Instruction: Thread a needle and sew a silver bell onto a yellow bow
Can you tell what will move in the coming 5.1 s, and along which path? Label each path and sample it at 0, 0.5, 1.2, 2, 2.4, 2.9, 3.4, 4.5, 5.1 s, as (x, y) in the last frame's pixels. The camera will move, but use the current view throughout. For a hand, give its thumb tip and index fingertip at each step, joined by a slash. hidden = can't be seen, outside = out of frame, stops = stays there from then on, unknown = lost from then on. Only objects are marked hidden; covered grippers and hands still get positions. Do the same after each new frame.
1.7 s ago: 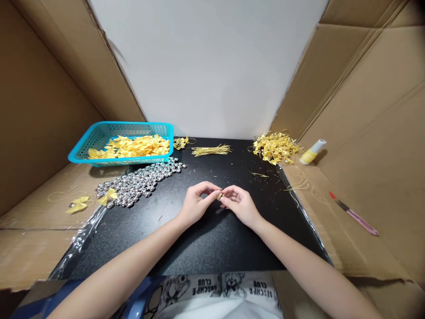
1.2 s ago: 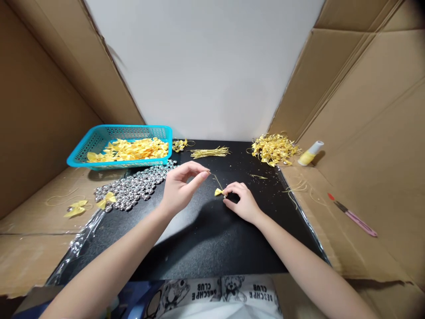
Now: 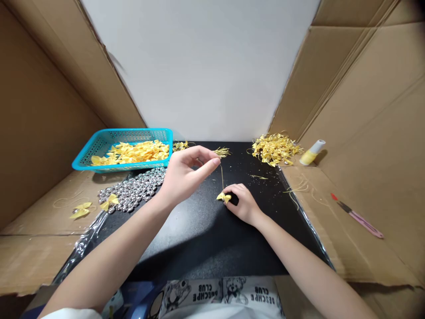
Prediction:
needle with gold thread: (222, 175) (222, 183) (236, 203) (235, 195) (233, 193) (230, 196) stops
left hand: (219, 160)/(218, 162) (223, 172)/(223, 175) (217, 193)/(221, 185) (225, 198)/(223, 195) (225, 195)/(225, 194) (226, 194)/(224, 193) (228, 197)/(226, 198) stops
right hand: (226, 201)/(223, 196) (226, 195)/(226, 186) (238, 186)/(236, 185) (250, 185)/(250, 185) (240, 187)/(237, 187) (234, 196)/(239, 206) stops

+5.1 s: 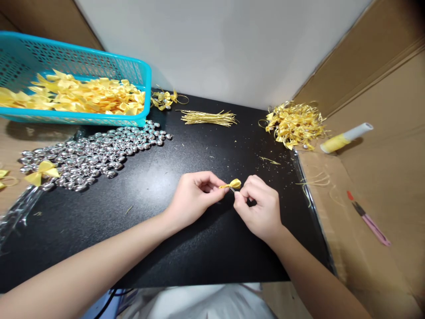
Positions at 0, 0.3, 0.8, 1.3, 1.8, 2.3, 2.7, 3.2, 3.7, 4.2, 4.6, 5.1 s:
left hand: (230, 191)/(226, 192) (228, 190)/(226, 193) (226, 191)/(226, 194) (230, 192)/(227, 194) (227, 193)/(228, 196) (229, 190)/(229, 179) (230, 188)/(226, 182) (226, 189)/(226, 192) (224, 190)/(225, 195) (224, 192)/(226, 196) (227, 189)/(225, 190) (229, 191)/(229, 193)
right hand: (240, 191)/(247, 210) (239, 191)/(247, 209) (238, 193)/(242, 212) (238, 194)/(240, 211) (238, 193)/(238, 208) (237, 190)/(237, 204) (238, 190)/(239, 206) (238, 191)/(240, 207) (238, 190)/(238, 204) (237, 190)/(237, 204) (241, 188)/(235, 197) (237, 191)/(234, 204)

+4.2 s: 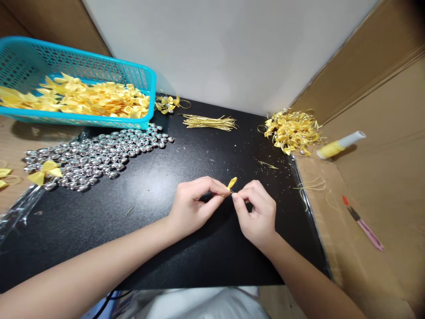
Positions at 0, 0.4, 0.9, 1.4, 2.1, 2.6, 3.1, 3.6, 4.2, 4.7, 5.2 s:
yellow ribbon bow: (231, 184) (229, 183) (230, 183) (230, 181) (231, 184) (234, 185) (228, 181) (222, 173) (226, 176) (231, 182) (231, 181)
small silver bell: hidden hidden hidden hidden (228, 199) (227, 203) (224, 203) (228, 200) (218, 194) (227, 201) (232, 200)
needle with gold thread: (232, 193) (232, 195) (233, 193) (235, 190) (233, 202) (233, 210) (232, 205) (236, 195) (228, 191) (232, 192) (232, 190)
left hand: (224, 195)/(226, 199) (227, 192)/(225, 193) (228, 193)/(229, 196) (229, 192)/(229, 194) (224, 194)/(227, 197) (226, 195)/(229, 198) (226, 189)/(223, 189) (221, 180)/(209, 178) (223, 182)/(216, 175) (226, 188)/(225, 189) (223, 189)/(225, 190)
right hand: (237, 193)/(236, 207) (241, 191)/(235, 200) (237, 194)/(234, 206) (240, 193)/(236, 202) (236, 192)/(247, 212) (236, 194)/(240, 213) (234, 191)/(227, 198) (244, 185)/(242, 188) (243, 185)/(239, 172) (237, 193)/(237, 199) (237, 194)/(238, 202)

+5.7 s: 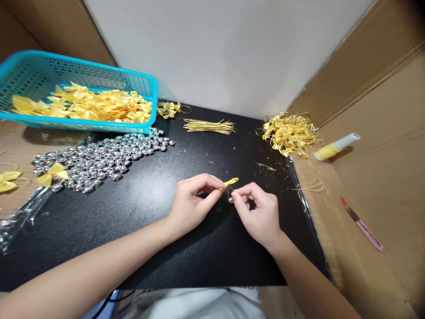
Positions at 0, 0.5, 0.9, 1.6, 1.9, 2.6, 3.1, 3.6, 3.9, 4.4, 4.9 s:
yellow ribbon bow: (230, 183) (230, 182) (229, 182) (226, 185) (228, 187) (233, 188) (236, 193) (226, 180) (229, 182) (232, 183) (233, 193)
small silver bell: (230, 200) (230, 200) (230, 200) (230, 200) (229, 200) (230, 205) (230, 209) (220, 200) (219, 200) (219, 200) hidden
needle with gold thread: (230, 191) (230, 191) (230, 190) (230, 190) (229, 194) hidden hidden (225, 199) (225, 203) hidden hidden
left hand: (221, 190)/(224, 191) (221, 190)/(225, 193) (222, 193)/(225, 197) (226, 191)/(232, 181) (226, 192)/(233, 190) (222, 200)/(237, 198) (226, 206)/(239, 205) (220, 187)/(218, 182) (221, 188)/(222, 190) (222, 189)/(227, 192) (229, 194)/(231, 199)
right hand: (236, 194)/(237, 202) (236, 194)/(236, 202) (235, 193)/(234, 200) (235, 192)/(235, 199) (234, 194)/(234, 201) (237, 197)/(235, 206) (234, 205)/(245, 211) (230, 195)/(230, 196) (229, 193)/(229, 203) (240, 186)/(239, 180) (238, 187)/(235, 192)

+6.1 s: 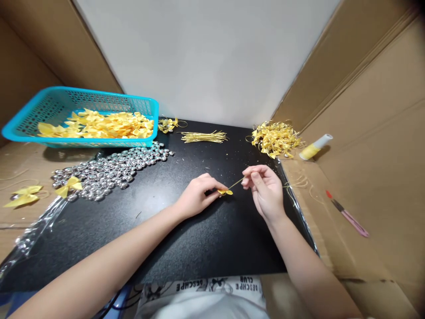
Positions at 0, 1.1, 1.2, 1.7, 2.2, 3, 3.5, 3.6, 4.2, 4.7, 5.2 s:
yellow ribbon bow: (225, 192) (228, 194) (228, 194) (231, 200) (230, 200) (226, 201) (225, 199) (228, 203) (226, 204) (226, 205) (228, 212)
needle with gold thread: (236, 183) (243, 180) (243, 180) (249, 180) (251, 178) (247, 181) (243, 181) (243, 182) (243, 180) (244, 181) (246, 185)
left hand: (222, 192)/(227, 192) (229, 194)/(227, 197) (229, 194)/(227, 197) (231, 200)/(230, 203) (233, 200)/(229, 203) (233, 211)/(232, 203) (232, 207)/(227, 194) (231, 201)/(227, 191) (229, 204)/(232, 200) (228, 214)/(233, 202) (230, 218)/(234, 211)
right hand: (252, 170)/(251, 173) (272, 163)/(271, 164) (273, 162)/(273, 163) (283, 158)/(282, 160) (288, 155)/(287, 158) (271, 155)/(273, 159) (266, 156)/(267, 161) stops

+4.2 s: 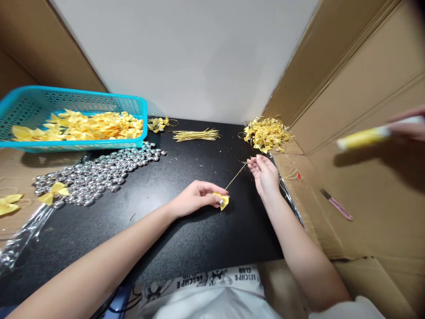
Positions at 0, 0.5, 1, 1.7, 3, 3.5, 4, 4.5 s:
yellow ribbon bow: (222, 200) (221, 201) (223, 208) (216, 192) (215, 209) (217, 217) stops
small silver bell: (220, 202) (218, 200) hidden hidden hidden hidden hidden (216, 222)
needle with gold thread: (237, 175) (237, 176) (240, 181) (239, 172) (215, 178) (214, 185) stops
left hand: (224, 200)/(227, 196) (224, 209)/(228, 197) (226, 213)/(229, 206) (221, 195)/(220, 193) (214, 231)/(218, 213) (218, 235)/(221, 222) (215, 220)/(223, 211) (189, 173)/(192, 174)
right hand: (256, 153)/(258, 157) (256, 153)/(258, 157) (257, 153)/(260, 156) (259, 153)/(265, 152) (215, 149)/(219, 148) (212, 157)/(212, 158) (208, 158)/(208, 159) (207, 120)/(214, 130)

